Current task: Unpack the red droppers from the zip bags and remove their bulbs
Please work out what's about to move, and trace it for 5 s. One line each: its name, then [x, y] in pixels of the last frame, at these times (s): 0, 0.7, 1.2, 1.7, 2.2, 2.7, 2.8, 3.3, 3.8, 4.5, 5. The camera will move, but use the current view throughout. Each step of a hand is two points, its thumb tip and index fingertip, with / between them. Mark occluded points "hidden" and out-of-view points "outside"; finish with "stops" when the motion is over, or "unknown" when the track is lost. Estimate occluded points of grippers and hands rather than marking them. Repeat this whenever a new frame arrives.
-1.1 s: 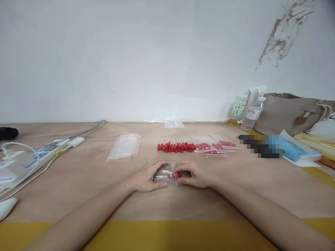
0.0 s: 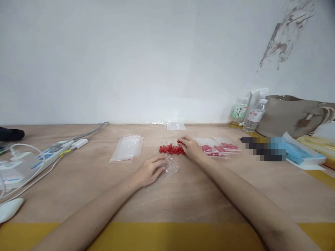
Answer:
clear zip bag: [166, 169] [164, 173] [151, 161] [132, 148] stops
clear zip bag: [206, 146] [206, 146] [204, 146] [204, 146] [207, 158] [182, 173] [181, 172] [176, 173] [178, 181] [182, 184] [184, 188]
left hand: [166, 168]/[170, 163] [163, 166]/[160, 162] [147, 154]/[145, 152] [130, 144]/[128, 141] [165, 164]/[164, 162] [174, 175]/[171, 163] [176, 176]/[170, 159] [172, 170]/[167, 162] [173, 177]/[172, 168] [173, 174]/[172, 171] [174, 171]/[172, 173]
right hand: [180, 143]/[176, 142] [171, 145]/[171, 144] [208, 141]/[209, 142] [207, 146]/[210, 148] [211, 151]/[209, 150] [181, 177]/[178, 167] [179, 177]/[173, 164] [177, 168]/[171, 164] [171, 170]/[165, 173] [172, 170]/[170, 173] [173, 170]/[170, 172]

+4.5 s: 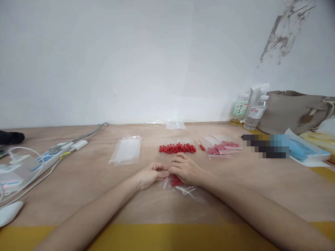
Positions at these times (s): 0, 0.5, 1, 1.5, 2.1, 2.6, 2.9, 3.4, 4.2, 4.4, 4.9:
clear zip bag: [182, 185] [183, 189] [181, 176] [181, 175] [178, 175] [176, 173] [175, 172] [175, 172] [177, 174] [175, 174] [174, 172]
bunch of red droppers: hidden hidden hidden [175, 168] [169, 166] [140, 147] [144, 141] [157, 147] stops
bunch of red droppers: hidden hidden hidden [176, 176] [176, 178] [175, 176] [175, 176] [175, 176] [174, 176] [173, 175] [171, 171]
left hand: [173, 174]/[172, 171] [174, 171]/[172, 174] [164, 169]/[170, 169] [170, 169]/[174, 168] [169, 169]/[168, 165] [138, 147]/[135, 147] [143, 142]/[145, 141] [158, 153]/[156, 142] [172, 181]/[181, 173] [170, 182]/[177, 177] [167, 169]/[170, 174]
right hand: [172, 170]/[170, 173] [173, 170]/[170, 173] [181, 172]/[182, 167] [186, 176]/[182, 168] [186, 176]/[181, 166] [187, 174]/[182, 166] [187, 174]/[182, 167] [187, 175]/[182, 167] [185, 173]/[180, 168] stops

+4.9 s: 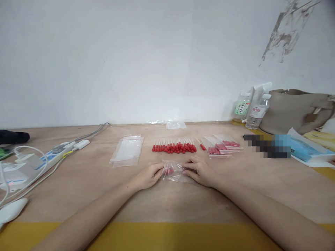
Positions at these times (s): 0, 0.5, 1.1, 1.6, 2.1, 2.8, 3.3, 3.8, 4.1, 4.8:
clear zip bag: [174, 172] [175, 172] [173, 172] [174, 171] [174, 171] [173, 175] [165, 165] [130, 150] [132, 150] [129, 150]
clear zip bag: [219, 144] [219, 144] [219, 144] [219, 144] [219, 144] [219, 144] [220, 145] [220, 145] [219, 145] [178, 170]
bunch of red droppers: [171, 171] [167, 169] [163, 167] [146, 138] [151, 141] [159, 146] hidden hidden hidden hidden
left hand: [167, 169]/[170, 173] [165, 178]/[173, 174] [158, 166]/[161, 162] [145, 141]/[147, 137] unknown
right hand: [185, 172]/[180, 167] [185, 172]/[180, 167] [186, 177]/[181, 165] [187, 176]/[181, 166] [187, 176]/[181, 166] [190, 180]/[182, 164] [200, 145]/[203, 148] [220, 151]/[218, 145] [224, 151]/[223, 151] [189, 151]/[190, 156]

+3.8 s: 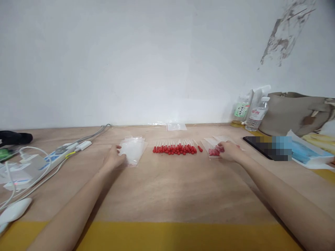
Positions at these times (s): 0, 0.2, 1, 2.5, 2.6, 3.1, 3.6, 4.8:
clear zip bag: [220, 146] [219, 147] [179, 170] [172, 179] [172, 179] [174, 173] stops
bunch of red droppers: hidden hidden hidden hidden hidden [172, 167] [174, 167] [202, 141]
left hand: [124, 154]/[120, 148] [129, 149]/[123, 144] [159, 160]/[163, 155] [179, 173]/[177, 174] [179, 173]/[176, 175] [171, 176]/[174, 159] [171, 177]/[172, 161] [170, 179]/[171, 162]
right hand: [220, 152]/[218, 147] [224, 152]/[223, 152] [190, 152]/[191, 157] [179, 173]/[181, 161] [179, 173]/[181, 161] [179, 172]/[177, 172] [178, 180]/[178, 166] [203, 144]/[200, 141]

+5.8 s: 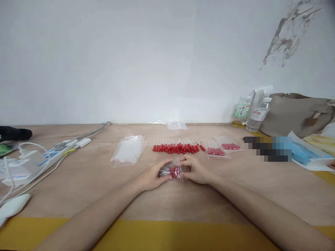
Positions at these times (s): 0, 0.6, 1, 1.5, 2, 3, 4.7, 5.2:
clear zip bag: [172, 171] [173, 171] [174, 170] [172, 170] [171, 171] [171, 171] [133, 148] [130, 149]
clear zip bag: [215, 149] [215, 149] [215, 149] [215, 149] [215, 149] hidden [222, 140] [174, 165]
bunch of red droppers: [173, 172] [176, 171] [184, 166] [198, 153] [216, 140] [202, 146] stops
left hand: [172, 178]/[173, 161] [172, 176]/[174, 161] [172, 177]/[175, 161] [170, 177]/[173, 161] [169, 178]/[172, 162] [169, 179]/[173, 162] [130, 146]/[124, 140] [164, 164]/[168, 156]
right hand: [178, 177]/[175, 171] [180, 173]/[177, 174] [186, 166]/[183, 164] [199, 153]/[197, 152] [213, 140]/[212, 139] [199, 146]/[199, 142] [227, 135]/[227, 135] [186, 156]/[188, 159]

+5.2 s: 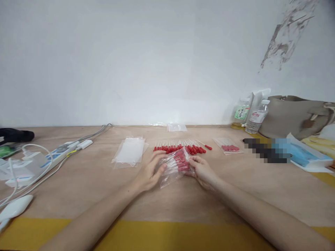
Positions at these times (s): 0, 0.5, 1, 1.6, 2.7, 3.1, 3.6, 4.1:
clear zip bag: [174, 166] [169, 180] [167, 181] [169, 179] [169, 174] stops
bunch of red droppers: hidden hidden hidden hidden [173, 170] [185, 164] [215, 135] [206, 147]
left hand: [165, 165]/[169, 157] [173, 173]/[182, 171] [170, 172]/[174, 176] [166, 169]/[174, 172] [168, 180]/[170, 165] stops
right hand: [186, 157]/[189, 160] [176, 176]/[179, 164] [178, 178]/[173, 177] [183, 183]/[180, 182] [175, 179]/[175, 169] [187, 165]/[184, 161] [215, 139]/[218, 135] [206, 144]/[204, 143]

